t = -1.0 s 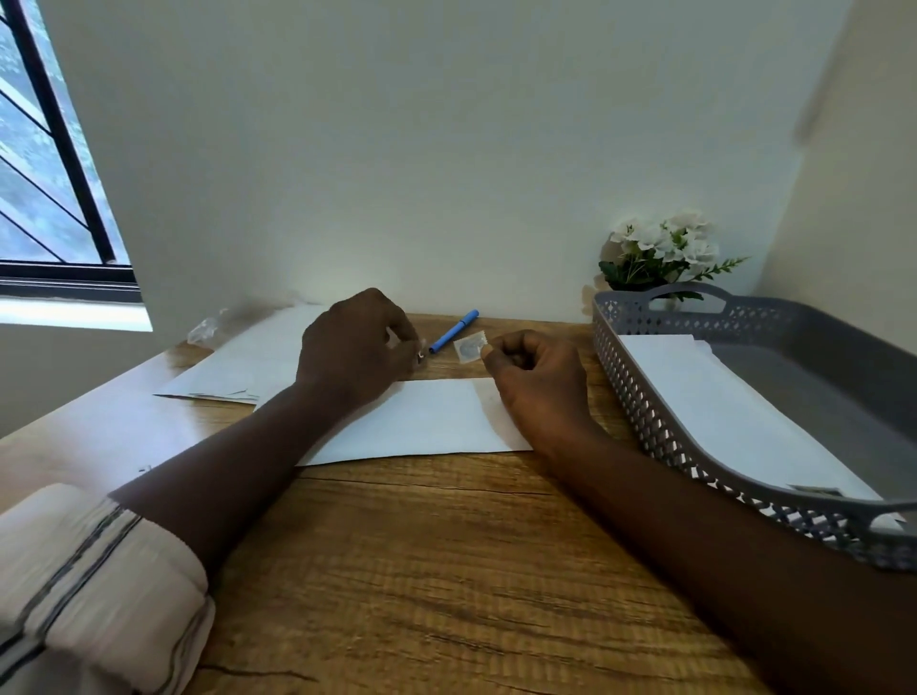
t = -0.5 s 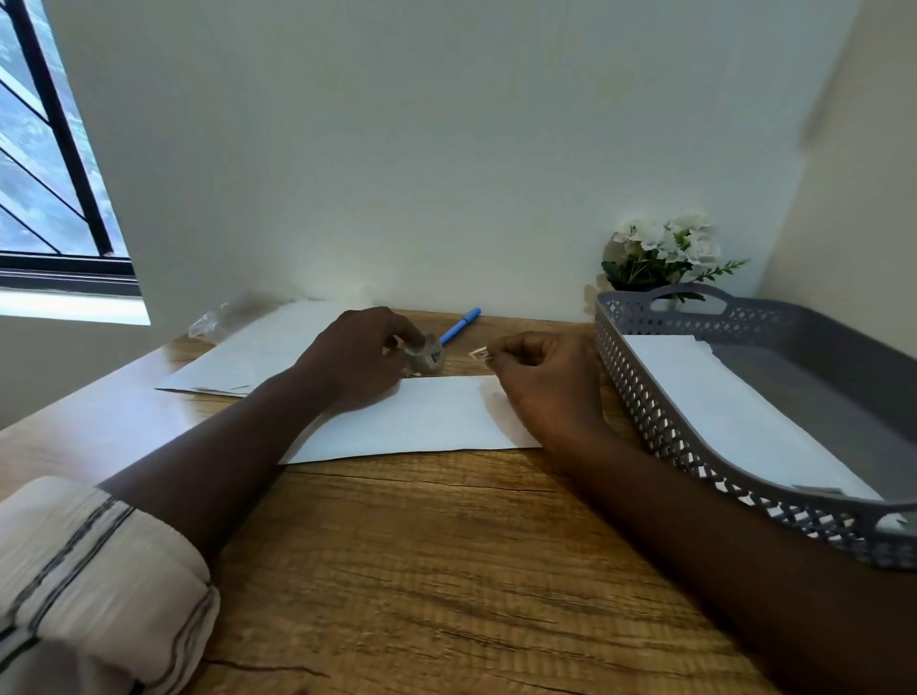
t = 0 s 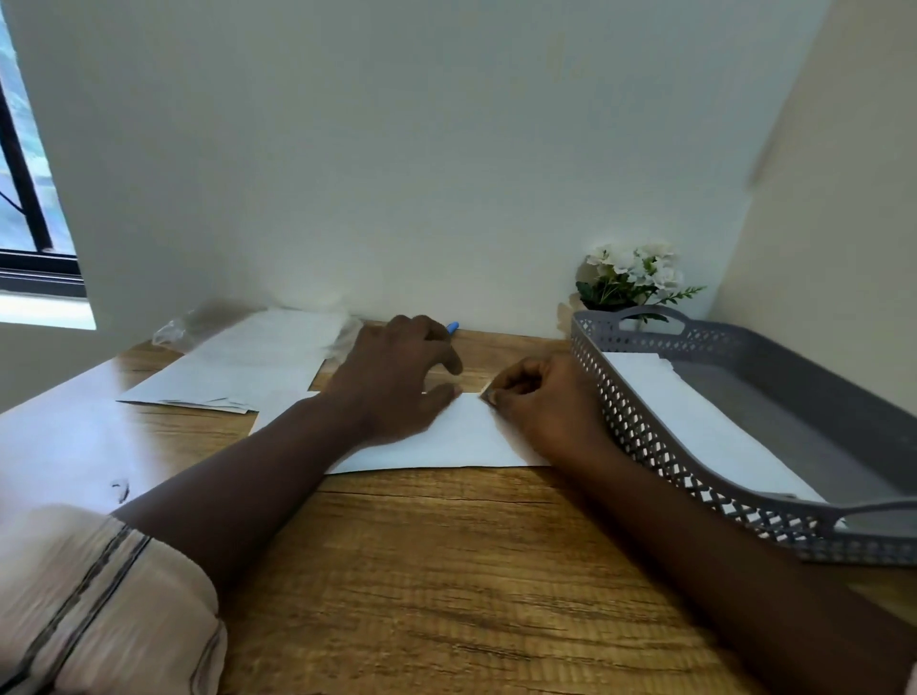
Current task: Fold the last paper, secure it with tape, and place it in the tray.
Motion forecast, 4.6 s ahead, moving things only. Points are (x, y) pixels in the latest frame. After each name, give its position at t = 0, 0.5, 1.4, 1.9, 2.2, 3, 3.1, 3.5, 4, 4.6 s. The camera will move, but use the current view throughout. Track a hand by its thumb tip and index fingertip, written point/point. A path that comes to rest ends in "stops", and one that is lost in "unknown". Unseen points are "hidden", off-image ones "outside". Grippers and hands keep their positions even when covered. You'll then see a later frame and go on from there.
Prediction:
folded white paper: (427, 438) (432, 441) (443, 439) (426, 460) (419, 437) (685, 391) (675, 409) (688, 416) (703, 424) (703, 424)
small piece of tape: (484, 396) (506, 405) (510, 409) (522, 407) (535, 355) hidden hidden hidden hidden hidden
blue pen: (450, 331) (450, 331) (450, 331) (450, 331) (450, 331) (450, 331) (450, 331) (450, 331) (441, 337) (424, 329)
left hand: (458, 387)/(460, 370) (465, 398)/(464, 387) (462, 400)/(460, 387) (482, 395)/(456, 399) (473, 340)/(460, 329) (511, 432)/(495, 420) (507, 432)/(490, 421) (491, 421)/(478, 406) (411, 368)/(391, 316) (417, 370)/(394, 373)
right hand: (488, 389)/(492, 388) (507, 392)/(508, 400) (511, 409)/(520, 403) (494, 389)/(518, 355) (514, 340)/(532, 329) (788, 445)/(782, 394) (764, 468)/(765, 416) (571, 335)/(577, 309) (427, 351)/(439, 351) (428, 353)/(439, 342)

